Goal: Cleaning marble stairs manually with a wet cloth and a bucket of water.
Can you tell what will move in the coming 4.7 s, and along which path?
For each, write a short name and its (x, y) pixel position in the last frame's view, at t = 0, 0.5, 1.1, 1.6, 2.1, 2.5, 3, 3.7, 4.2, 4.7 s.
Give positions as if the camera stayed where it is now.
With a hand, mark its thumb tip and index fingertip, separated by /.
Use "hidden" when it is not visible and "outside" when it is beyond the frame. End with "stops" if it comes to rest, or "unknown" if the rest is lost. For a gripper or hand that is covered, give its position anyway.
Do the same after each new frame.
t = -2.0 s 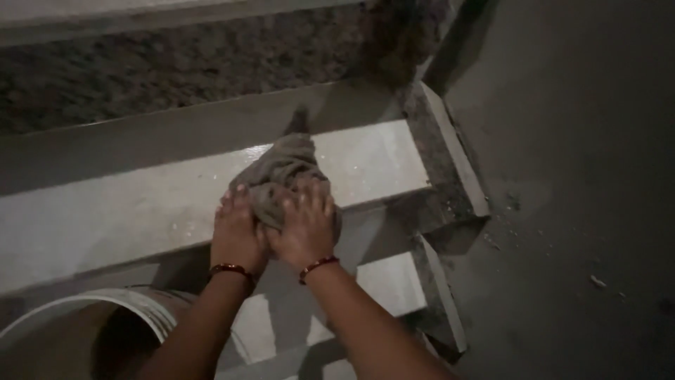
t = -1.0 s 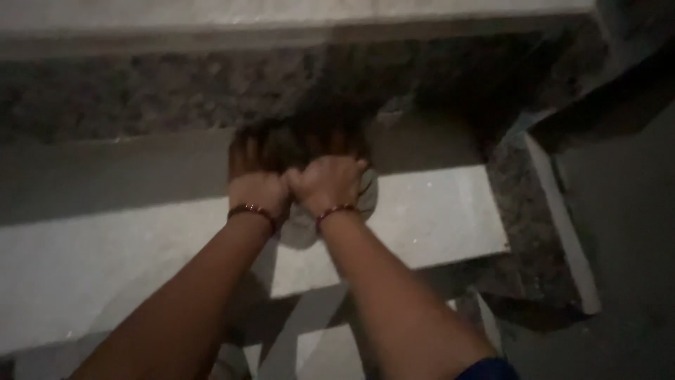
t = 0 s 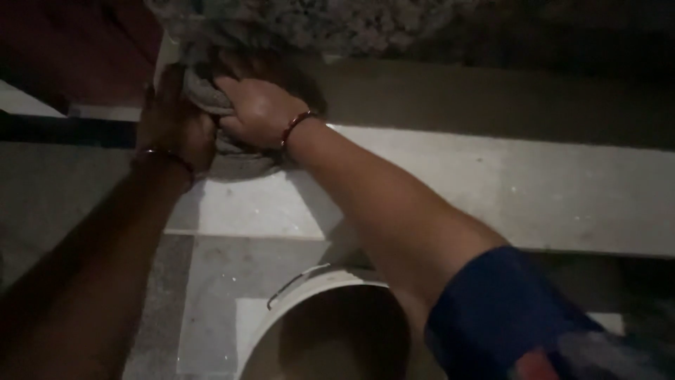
grey cleaning cloth: (230, 100) (203, 92) (266, 122) (602, 130) (639, 159) (577, 217) (311, 342) (314, 279) (315, 290) (302, 277)
left hand: (207, 123)/(200, 73) (195, 133)/(163, 95) (296, 161)/(258, 124) (586, 161)/(567, 93) (591, 206)/(599, 154) (533, 225)/(530, 196) (271, 350)/(261, 306) (270, 361)/(265, 318) (268, 358)/(268, 323) (268, 359)/(266, 318)
right hand: (222, 119)/(214, 77) (204, 110)/(180, 77) (291, 172)/(272, 116) (596, 164)/(624, 111) (614, 205)/(644, 167) (571, 247)/(575, 207) (358, 362)/(347, 306) (314, 321)/(321, 288) (326, 278)/(330, 280) (307, 297)/(312, 283)

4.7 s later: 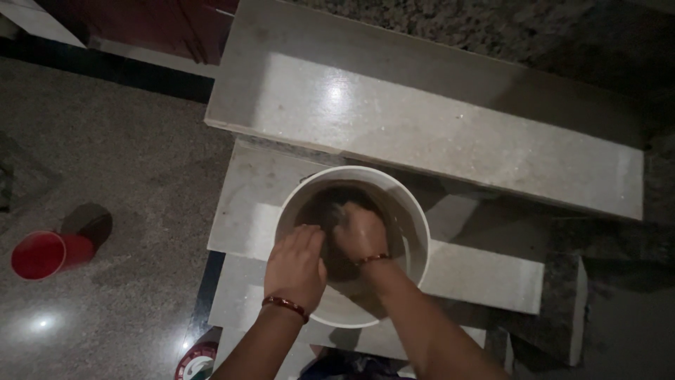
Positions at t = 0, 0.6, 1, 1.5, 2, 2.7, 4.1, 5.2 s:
grey cleaning cloth: (335, 216) (330, 238) (350, 222) (330, 220) (325, 214) (313, 235) (349, 266) (449, 213)
left hand: (320, 261)/(320, 233) (321, 261)/(318, 226) (336, 237)/(330, 208) (329, 242)/(316, 219) (348, 261)/(343, 209) (286, 191)/(326, 209) (398, 295)/(404, 288) (411, 272)/(438, 235)
right hand: (338, 231)/(342, 223) (332, 246)/(332, 247) (348, 225)/(350, 211) (366, 258)/(362, 215) (345, 266)/(335, 235) (333, 283)/(334, 221) (315, 252)/(315, 261) (531, 191)/(508, 194)

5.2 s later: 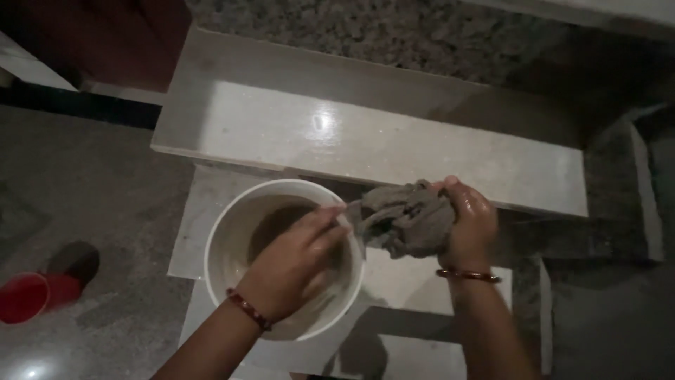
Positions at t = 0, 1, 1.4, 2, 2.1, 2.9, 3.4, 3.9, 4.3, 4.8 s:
grey cleaning cloth: (406, 218) (379, 187) (379, 187) (379, 187) (379, 187) (379, 187) (379, 187) (365, 225) stops
white plastic bucket: (285, 259) (282, 288) (268, 347) (270, 323) (271, 325) (308, 295) (274, 322) stops
left hand: (328, 268)/(348, 231) (208, 332)/(212, 292) outside/(200, 367) outside/(218, 348) (226, 378)/(219, 344) (279, 371)/(278, 334) (303, 359)/(301, 328) (326, 334)/(322, 304) (340, 286)/(320, 256) (232, 200)/(209, 188)
right hand: (444, 187)/(428, 192) (351, 259)/(333, 224) (335, 305)/(309, 271) (327, 291)/(307, 263) (327, 288)/(307, 261) (351, 300)/(343, 274) (349, 292)/(347, 270) (348, 289)/(349, 276) (393, 325)/(409, 325) (464, 242)/(490, 241)

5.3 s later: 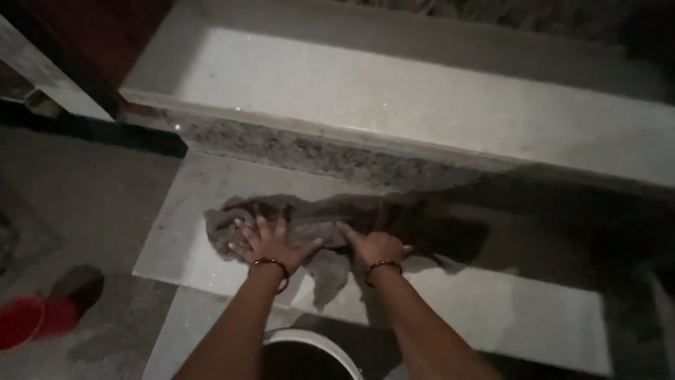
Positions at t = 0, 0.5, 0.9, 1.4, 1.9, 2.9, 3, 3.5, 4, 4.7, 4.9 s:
grey cleaning cloth: (322, 234) (325, 232) (324, 232) (328, 224) (321, 220) (320, 232) (318, 234) (247, 207) (243, 188) (245, 261) (282, 270)
left hand: (322, 244)/(283, 211) (321, 239)/(289, 196) (321, 237)/(291, 200) (321, 241)/(291, 195) (318, 239)/(288, 190) (323, 257)/(291, 204) (324, 257)/(291, 204) (246, 229)/(231, 192) (234, 210)/(225, 168) (225, 294)/(218, 269) (264, 316)/(269, 286)
right hand: (340, 234)/(370, 244) (351, 241)/(373, 248) (352, 236)/(378, 227) (352, 229)/(385, 208) (354, 225)/(373, 214) (354, 248)/(361, 255) (346, 235)/(348, 218) (262, 214)/(249, 177) (256, 189)/(234, 162) (258, 276)/(240, 258) (310, 286)/(288, 274)

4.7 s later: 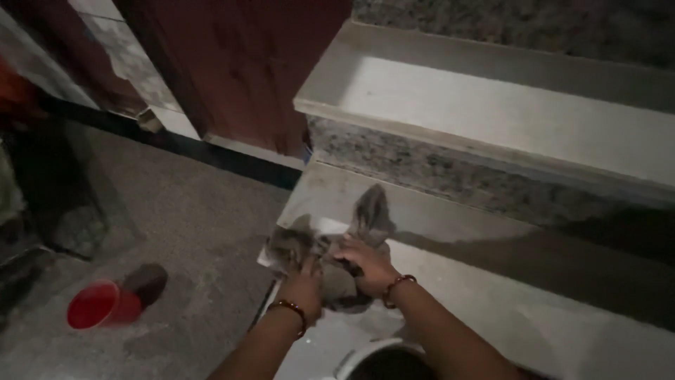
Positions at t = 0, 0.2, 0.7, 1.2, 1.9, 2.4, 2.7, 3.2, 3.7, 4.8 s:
grey cleaning cloth: (335, 259) (371, 276) (394, 239) (324, 211) (323, 179) (321, 207) (347, 179) (421, 202) (370, 190) (491, 225)
left hand: (321, 285)/(314, 260) (358, 315)/(362, 286) (363, 243)/(363, 237) (320, 221)/(292, 214) (350, 211)/(321, 190) (349, 210)/(323, 182) (364, 206)/(339, 174) (371, 225)/(358, 189) (372, 213)/(347, 181) (373, 206)/(349, 176)
right hand: (349, 275)/(336, 253) (400, 295)/(382, 277) (392, 200)/(396, 180) (319, 234)/(295, 214) (328, 192)/(305, 175) (320, 219)/(316, 212) (340, 188)/(326, 175) (415, 215)/(404, 191) (357, 210)/(342, 186) (472, 240)/(480, 209)

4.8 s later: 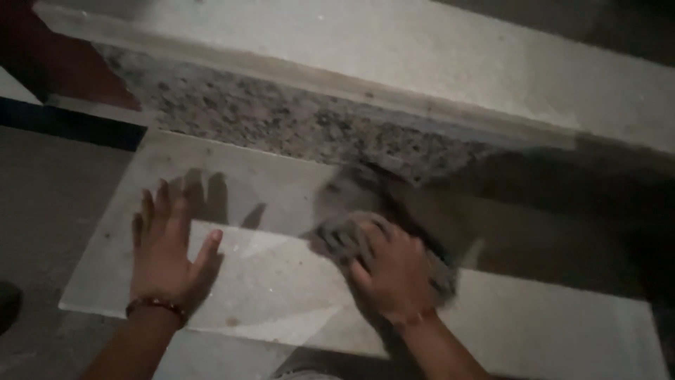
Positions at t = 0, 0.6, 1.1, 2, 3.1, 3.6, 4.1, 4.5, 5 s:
grey cleaning cloth: (374, 241) (239, 191) (200, 174) (435, 283) (280, 136) (178, 101) (407, 140) (523, 145) (391, 149)
left hand: (215, 233)/(177, 191) (223, 230)/(174, 185) (213, 228)/(166, 182) (418, 302)/(399, 244) (324, 210)/(295, 183) (316, 206)/(299, 166) (343, 181)/(319, 129) (348, 169)/(319, 118) (325, 168)/(300, 126)
right hand: (351, 261)/(362, 220) (226, 221)/(202, 190) (190, 202)/(164, 170) (400, 344)/(404, 277) (267, 174)/(257, 152) (188, 89)/(156, 71) (411, 153)/(400, 118) (509, 165)/(547, 139) (378, 165)/(381, 149)

